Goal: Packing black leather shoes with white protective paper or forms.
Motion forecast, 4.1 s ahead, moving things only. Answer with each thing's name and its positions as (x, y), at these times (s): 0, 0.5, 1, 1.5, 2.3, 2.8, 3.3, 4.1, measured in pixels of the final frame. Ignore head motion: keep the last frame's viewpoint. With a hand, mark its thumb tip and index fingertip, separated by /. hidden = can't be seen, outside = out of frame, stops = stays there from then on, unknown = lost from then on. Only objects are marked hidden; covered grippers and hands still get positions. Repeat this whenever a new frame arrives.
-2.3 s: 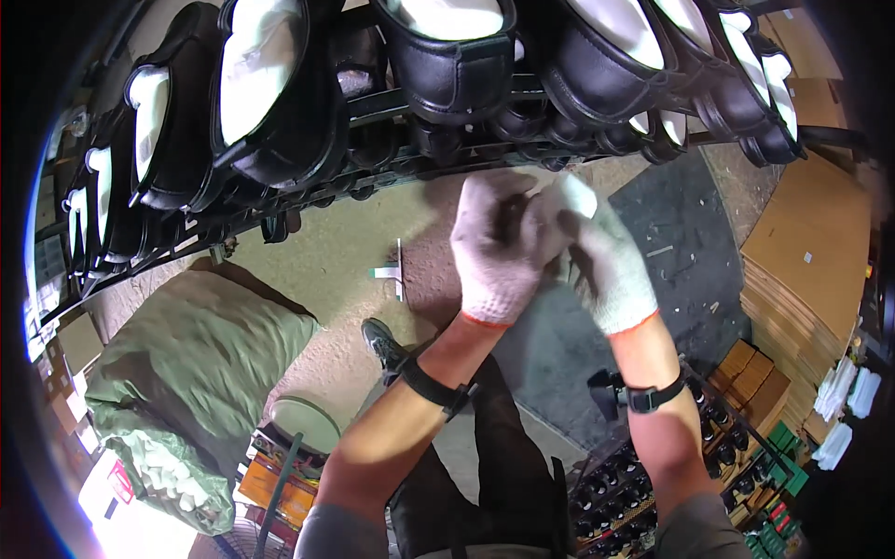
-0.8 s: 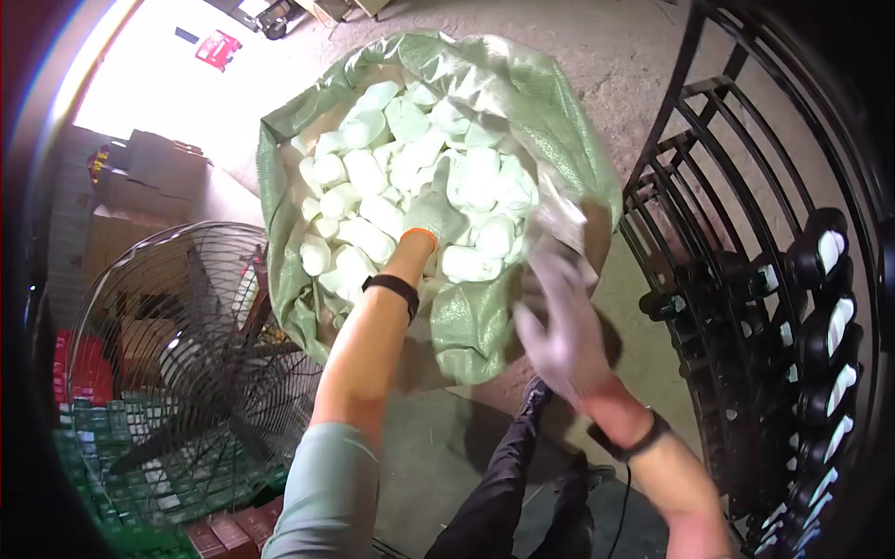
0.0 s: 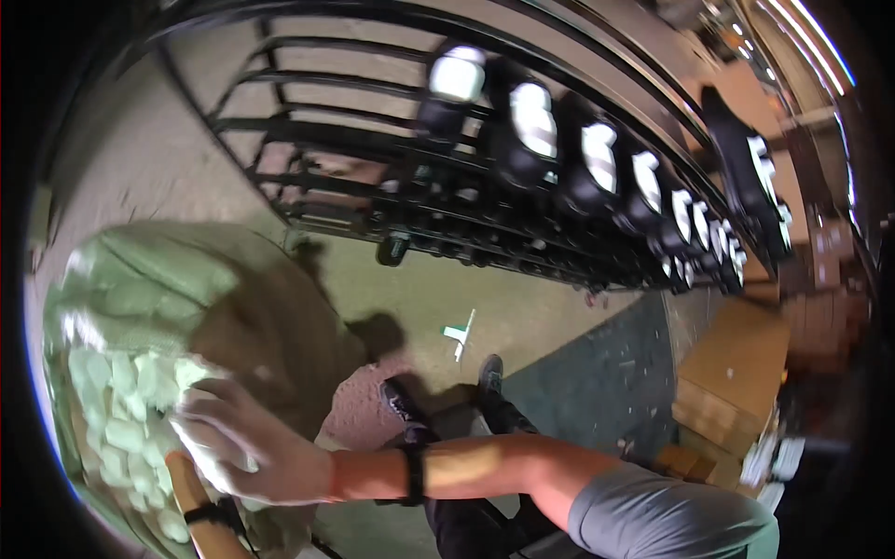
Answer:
white shoe form: (207, 450) (659, 293) hidden hidden (666, 264) hidden hidden hidden
white shoe form: hidden hidden (577, 381) (574, 337) (633, 308) hidden hidden hidden
white shoe form: hidden hidden hidden (574, 363) (611, 345) (587, 324) (584, 307) (623, 241)
left hand: (196, 423)/(185, 406) (244, 434)/(239, 415) (581, 390)/(583, 356) (579, 344)/(574, 331) (619, 326)/(619, 322) (600, 316)/(586, 304) (596, 301)/(578, 283) (603, 276)/(589, 269)
right hand: (239, 453)/(209, 397) (657, 293)/(668, 290) (638, 242)/(644, 234) (644, 253)/(647, 245) (634, 321)/(634, 292) (620, 238)/(620, 235) (622, 241)/(626, 227) (635, 236)/(636, 227)

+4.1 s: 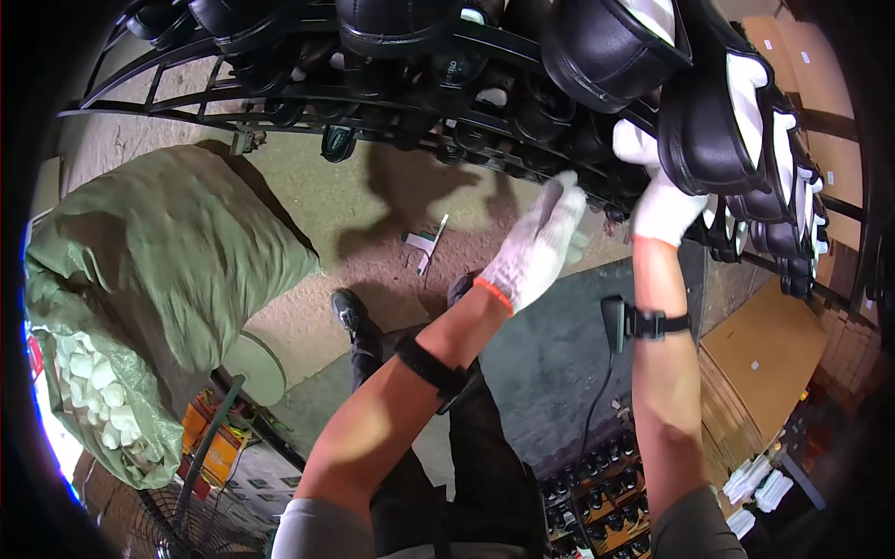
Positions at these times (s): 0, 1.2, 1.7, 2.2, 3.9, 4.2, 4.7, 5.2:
white shoe form: hidden hidden (51, 365) (394, 191) hidden (475, 82) (475, 82) hidden
white shoe form: hidden hidden hidden hidden (351, 258) (362, 287) (407, 234) (515, 62)
white shoe form: hidden hidden hidden hidden (382, 307) (303, 308) (345, 243) (354, 239)
left hand: (567, 195)/(559, 179) (115, 310)/(102, 308) (102, 294)/(89, 283) (102, 324)/(97, 319) (397, 340)/(372, 279) (278, 331)/(351, 271) (322, 249)/(371, 208) (352, 241)/(383, 201)
right hand: (656, 137)/(663, 124) (100, 354)/(81, 345) (80, 358)/(61, 337) (354, 215)/(399, 163) (556, 85)/(561, 70) (382, 266)/(378, 204) (391, 229)/(393, 162) (526, 67)/(542, 54)

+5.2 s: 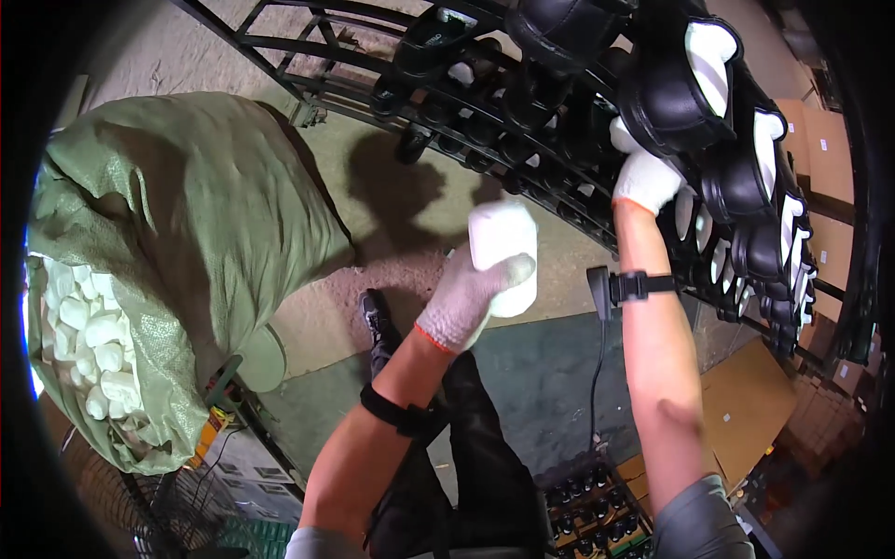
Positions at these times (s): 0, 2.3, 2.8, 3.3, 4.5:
white shoe form: hidden hidden (133, 270) (129, 274) (501, 110)
left hand: (522, 262)/(525, 229) (157, 330)/(138, 296) (145, 276)/(125, 257) (162, 297)/(157, 284) (118, 327)/(119, 338)
right hand: (633, 143)/(646, 136) (600, 118)/(597, 101) (604, 78)/(602, 66) (124, 324)/(109, 298) (510, 118)/(524, 92)

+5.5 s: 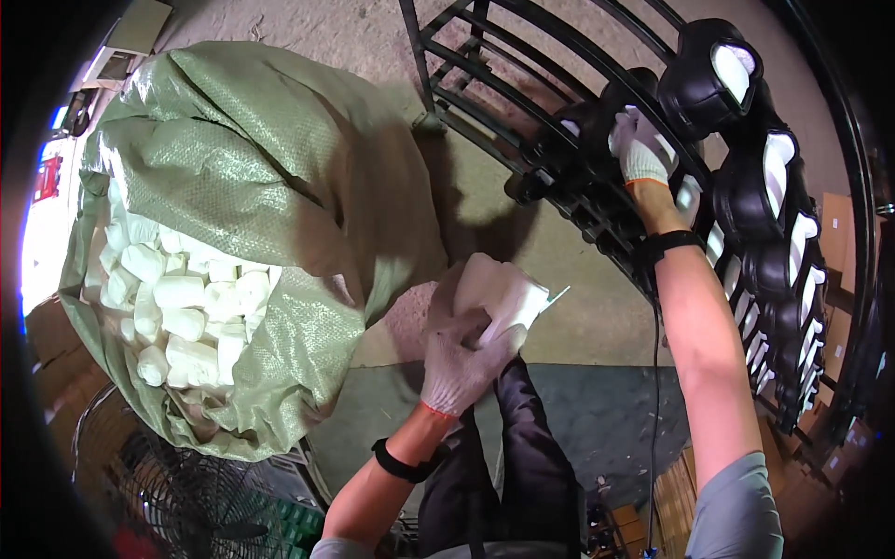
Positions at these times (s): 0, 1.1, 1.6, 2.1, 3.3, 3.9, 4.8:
white shoe form: (515, 307) (536, 193) (563, 130) (563, 140) (566, 158) stops
white shoe form: (480, 284) (499, 187) (535, 186) (533, 210) (559, 207) hidden hidden
left hand: (514, 329)/(494, 332) (524, 212)/(514, 191) (542, 195)/(537, 153) (533, 210)/(542, 196) (543, 209)/(550, 204) (524, 292)/(532, 276) (331, 309)/(298, 272)
right hand: (621, 113)/(631, 110) (552, 177)/(553, 162) (567, 120)/(571, 123) (560, 134)/(565, 131) (565, 221)/(578, 192) (603, 140)/(613, 140) (600, 133)/(605, 138)

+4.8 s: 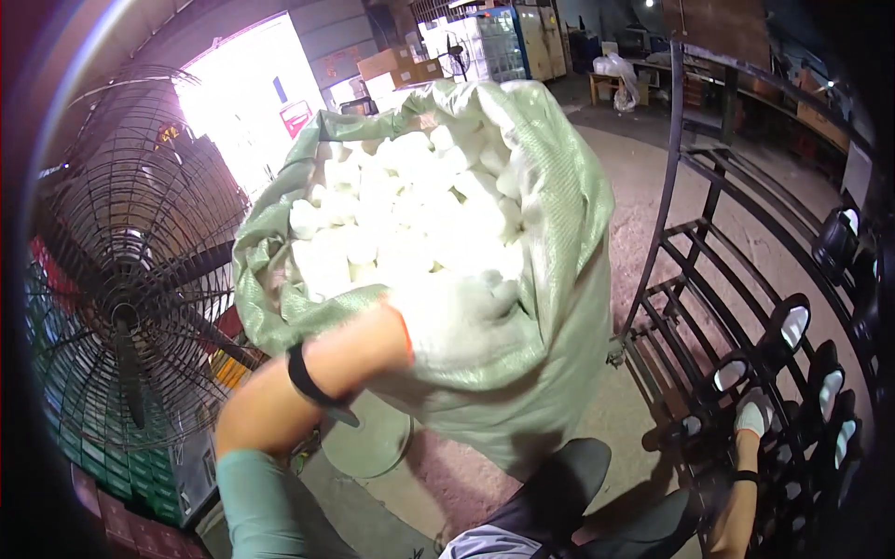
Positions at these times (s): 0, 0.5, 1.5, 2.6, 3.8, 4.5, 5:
white shoe form: hidden hidden (604, 288) (760, 428) (767, 444) stops
white shoe form: hidden hidden hidden (679, 481) (737, 515) (777, 475) (771, 470)
white shoe form: hidden hidden hidden (663, 516) (701, 506) (711, 521) (704, 510)
left hand: (505, 336)/(501, 291) (487, 399)/(491, 351) (369, 360)/(396, 337) (658, 533)/(677, 503) (699, 497)/(710, 511) (709, 531)/(719, 523) (697, 526)/(702, 522)
right hand: (749, 393)/(750, 400) (513, 274)/(489, 242) (592, 315)/(634, 250) (764, 420)/(768, 422) (722, 526)/(744, 502) (785, 477)/(785, 479) (775, 460)/(774, 462)

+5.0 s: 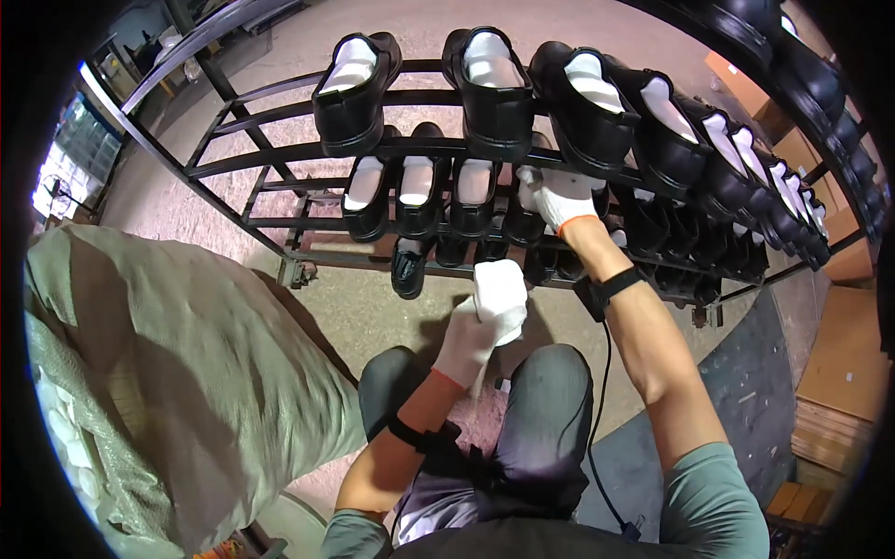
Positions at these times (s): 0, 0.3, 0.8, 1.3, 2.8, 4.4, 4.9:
white shoe form: (501, 296) (501, 286) (530, 270) (573, 193) hidden (553, 208) (553, 208)
left hand: (514, 317)/(516, 304) (506, 317)/(512, 304) (541, 300)/(541, 263) (509, 352)/(508, 315) (80, 373)/(71, 375) (621, 342)/(633, 312) (615, 332)/(613, 310)
right hand: (524, 176)/(528, 177) (526, 178)/(524, 181) (547, 276)/(558, 229) (574, 190)/(586, 190) (601, 197)/(602, 198) (641, 191)/(646, 196) (632, 193)/(630, 173)

